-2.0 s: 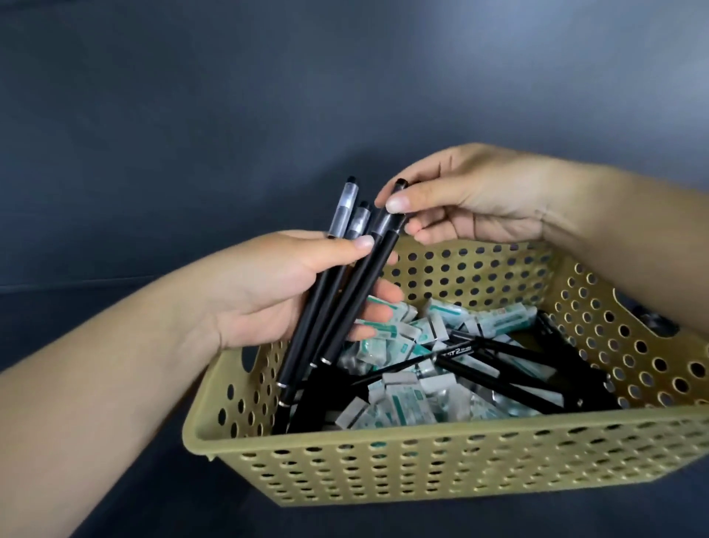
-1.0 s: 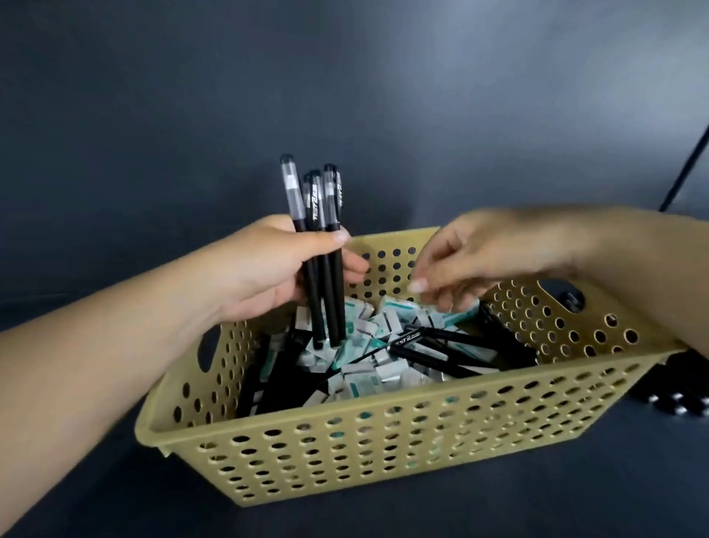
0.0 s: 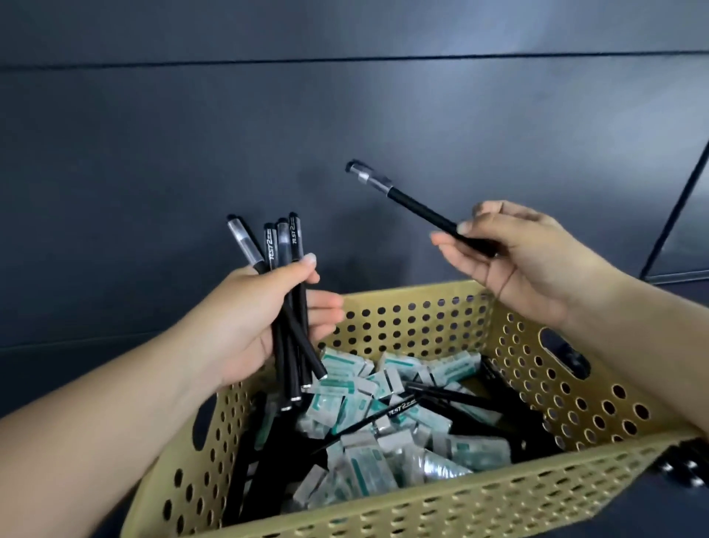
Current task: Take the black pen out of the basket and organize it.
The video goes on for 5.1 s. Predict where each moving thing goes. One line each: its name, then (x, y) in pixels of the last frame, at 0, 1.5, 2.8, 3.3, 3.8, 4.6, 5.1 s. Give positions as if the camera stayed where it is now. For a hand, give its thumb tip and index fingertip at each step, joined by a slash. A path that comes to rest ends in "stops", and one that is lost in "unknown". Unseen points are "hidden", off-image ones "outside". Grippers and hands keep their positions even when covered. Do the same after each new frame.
bunch of black pens: (284, 305) (281, 290) (388, 291) (365, 296) (363, 297) (334, 252) (346, 258)
black pen with clear cap: (363, 424) (346, 383) hidden hidden hidden hidden hidden
small bunch of black pens: (465, 399) (465, 399) (465, 399) (472, 408) (467, 415) (460, 324) (462, 291)
left hand: (321, 256)/(325, 277) (325, 258)/(318, 263) (440, 323)/(421, 315) (446, 324)/(406, 316) (447, 322)/(408, 309) (393, 236)/(374, 240) (400, 248)/(390, 252)
right hand: (448, 225)/(480, 218) (400, 322)/(389, 319) (415, 398)/(421, 399) (419, 410)/(432, 423) (430, 424)/(431, 426) (419, 319)/(430, 316) (405, 267)/(434, 275)

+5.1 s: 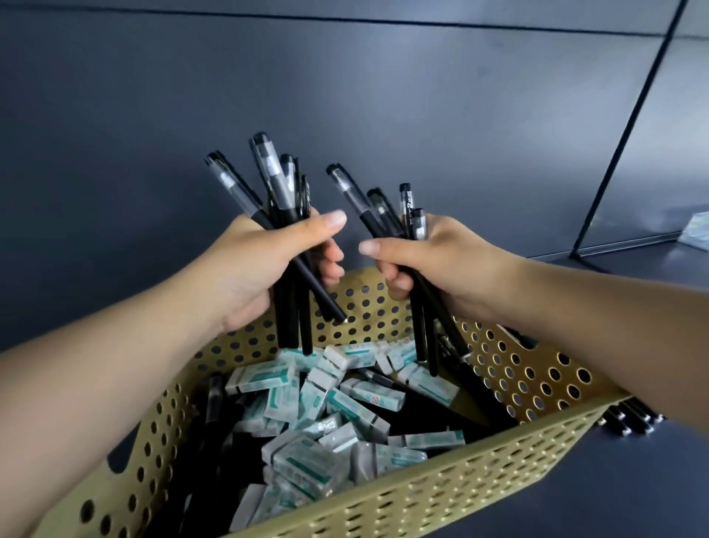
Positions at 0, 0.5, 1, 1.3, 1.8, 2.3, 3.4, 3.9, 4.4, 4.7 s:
bunch of black pens: (288, 238) (309, 256) (325, 255) (343, 291) (335, 278) (328, 284) (570, 225) outside outside outside
small bunch of black pens: (412, 266) (381, 185) (357, 185) (350, 265) (351, 271) hidden hidden hidden hidden hidden
left hand: (346, 224)/(337, 231) (358, 229)/(382, 231) (379, 306)/(371, 283) (382, 344)/(383, 328) (395, 286)/(367, 277) (370, 289)/(369, 274) (557, 241)/(550, 246) outside outside outside
right hand: (355, 246)/(385, 254) (337, 146)/(336, 186) (329, 112)/(334, 107) (316, 149)/(312, 193) (313, 165)/(312, 185) (276, 216)/(291, 248) (579, 80)/outside (698, 254)/outside outside outside

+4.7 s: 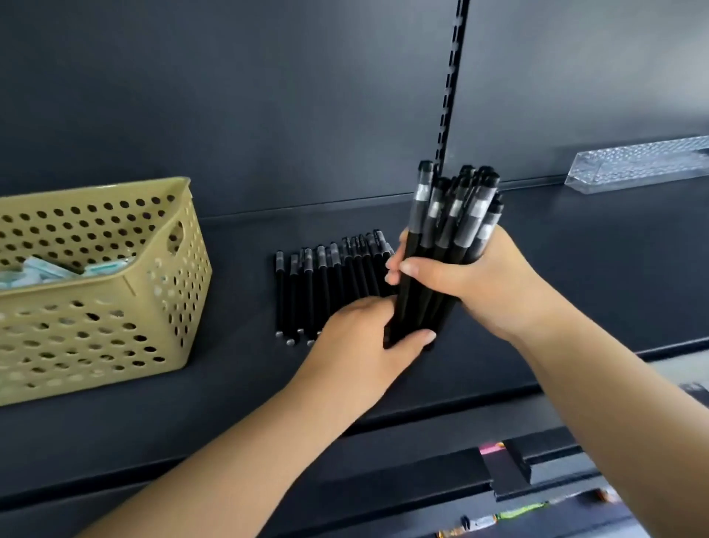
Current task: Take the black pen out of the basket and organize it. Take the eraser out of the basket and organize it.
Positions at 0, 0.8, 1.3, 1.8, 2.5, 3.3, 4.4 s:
bunch of black pens: (438, 255) (456, 251) (432, 272) (404, 281) (372, 309) (372, 309) hidden
olive perforated plastic basket: (72, 288) (72, 288) (72, 288) (72, 288) (72, 288) (72, 288) outside
left hand: (438, 322)/(422, 307) (324, 239)/(314, 230) (313, 256)/(292, 241) (320, 266)/(305, 239) (220, 225)/(235, 256) outside outside
right hand: (399, 267)/(397, 259) (419, 264)/(422, 259) (402, 241)/(424, 206) (385, 250)/(389, 223) (270, 210)/(251, 217) outside/(51, 202) outside/(24, 304)

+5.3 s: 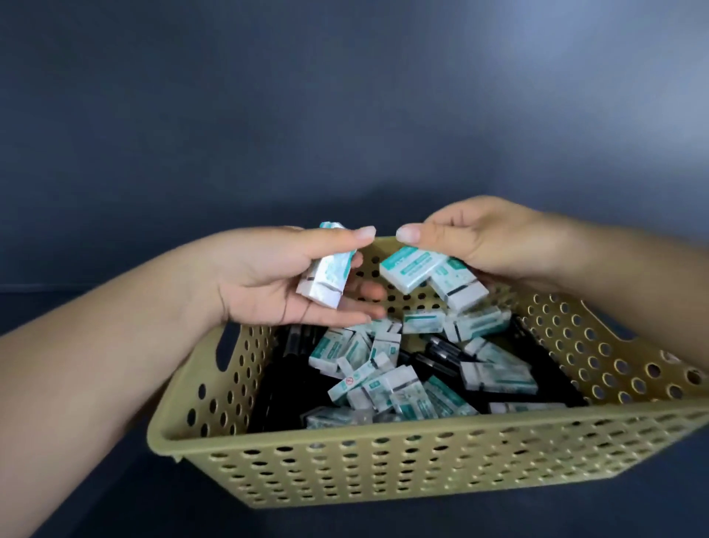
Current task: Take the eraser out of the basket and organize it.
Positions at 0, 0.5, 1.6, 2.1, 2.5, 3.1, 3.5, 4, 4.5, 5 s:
stack of white and teal erasers: (328, 266) (333, 247) (315, 216) (320, 232) (299, 220) (316, 245) (295, 218) (308, 214) (320, 242) (320, 243)
white and teal eraser: (412, 266) (364, 247) (318, 215) hidden hidden hidden hidden hidden hidden hidden
white and teal eraser: (456, 283) (422, 264) (350, 225) (331, 232) (318, 219) hidden hidden hidden hidden hidden
white and teal eraser: (358, 378) (358, 378) (358, 378) (358, 378) (358, 378) (366, 370) (392, 179) (328, 210) (341, 251) (342, 253)
white and teal eraser: (385, 388) (385, 388) (385, 388) (385, 388) (385, 388) (385, 388) (385, 388) (385, 388) (385, 388) (379, 284)
left hand: (385, 234)/(381, 269) (368, 273)/(384, 268) (334, 160)/(371, 203) (346, 182)/(373, 216) (330, 192)/(334, 196) (351, 213)/(358, 229) (322, 183)/(327, 197) (320, 167)/(346, 185) (346, 211)/(356, 224) (347, 213)/(356, 227)
right hand: (393, 240)/(405, 269) (350, 210)/(364, 245) (353, 223)/(336, 187) (358, 228)/(342, 204) (339, 333)/(351, 319) (365, 366)/(362, 368) (394, 187)/(421, 174) (314, 250)/(305, 184) (379, 396)/(369, 372) (393, 298)/(384, 285)

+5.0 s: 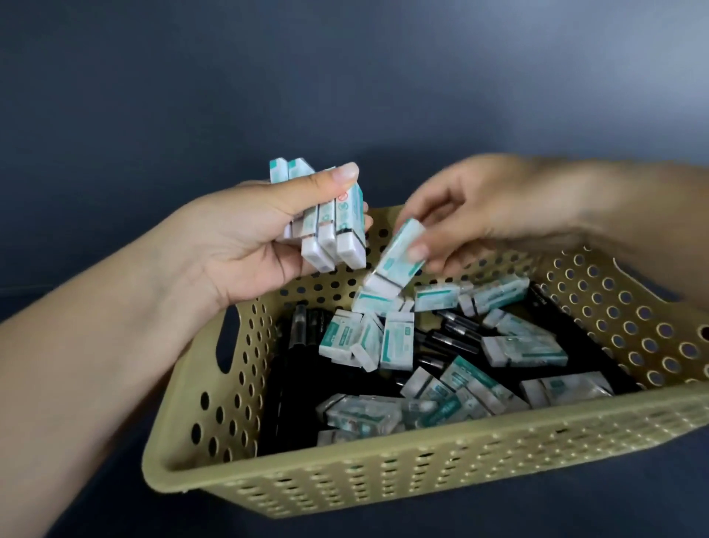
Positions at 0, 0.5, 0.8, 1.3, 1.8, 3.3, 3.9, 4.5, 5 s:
stack of white and teal erasers: (321, 216) (332, 211) (336, 225) (367, 189) (361, 187) hidden hidden (248, 195) (143, 162)
white and teal eraser: (398, 258) (367, 188) (368, 207) (405, 162) (401, 168) hidden hidden (267, 191) (129, 149)
small bunch of white and teal erasers: (352, 338) (352, 338) (352, 338) (352, 338) (352, 338) hidden hidden (395, 269) (450, 142)
left hand: (353, 177)/(360, 196) (360, 170)/(391, 196) (374, 206)/(397, 205) (415, 152)/(422, 171) (417, 163)/(419, 173) unknown
right hand: (410, 273)/(398, 259) (398, 194)/(370, 174) (381, 226)/(346, 151) (343, 282)/(340, 40) (342, 274)/(348, 44) unknown

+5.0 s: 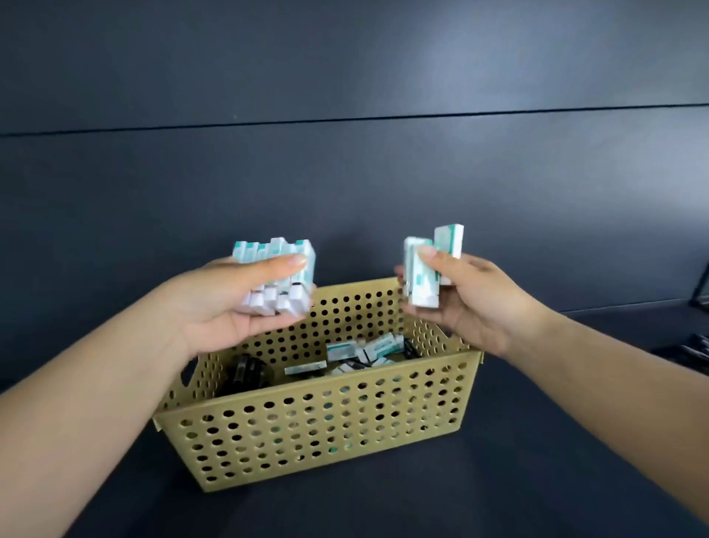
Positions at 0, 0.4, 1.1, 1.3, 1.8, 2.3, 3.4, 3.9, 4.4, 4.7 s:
stack of white and teal erasers: (275, 277) (580, 365) (479, 369) (473, 362) (468, 361) (469, 362) (472, 366) (492, 369) (545, 384) hidden
white and teal eraser: (301, 277) (610, 362) hidden hidden hidden hidden hidden hidden hidden hidden
small bunch of white and teal erasers: (430, 264) (622, 314) (540, 354) (530, 354) (531, 358) (520, 363) (521, 358) (522, 360) (492, 375) (492, 375)
left hand: (304, 267)/(308, 265) (630, 353)/(598, 347) (503, 356)/(486, 355) (494, 353)/(479, 351) (488, 345)/(466, 347) (488, 339)/(468, 349) (467, 337)/(437, 331) (483, 328)/(475, 337) (499, 284)/(519, 300) (337, 372)/(324, 350)
right hand: (415, 252)/(405, 257) (590, 295)/(591, 301) (519, 337)/(543, 354) (512, 336)/(535, 354) (518, 334)/(552, 353) (536, 342)/(539, 344) (513, 373)/(494, 328) (514, 371)/(496, 340) (502, 306)/(485, 324) (419, 362)/(401, 367)

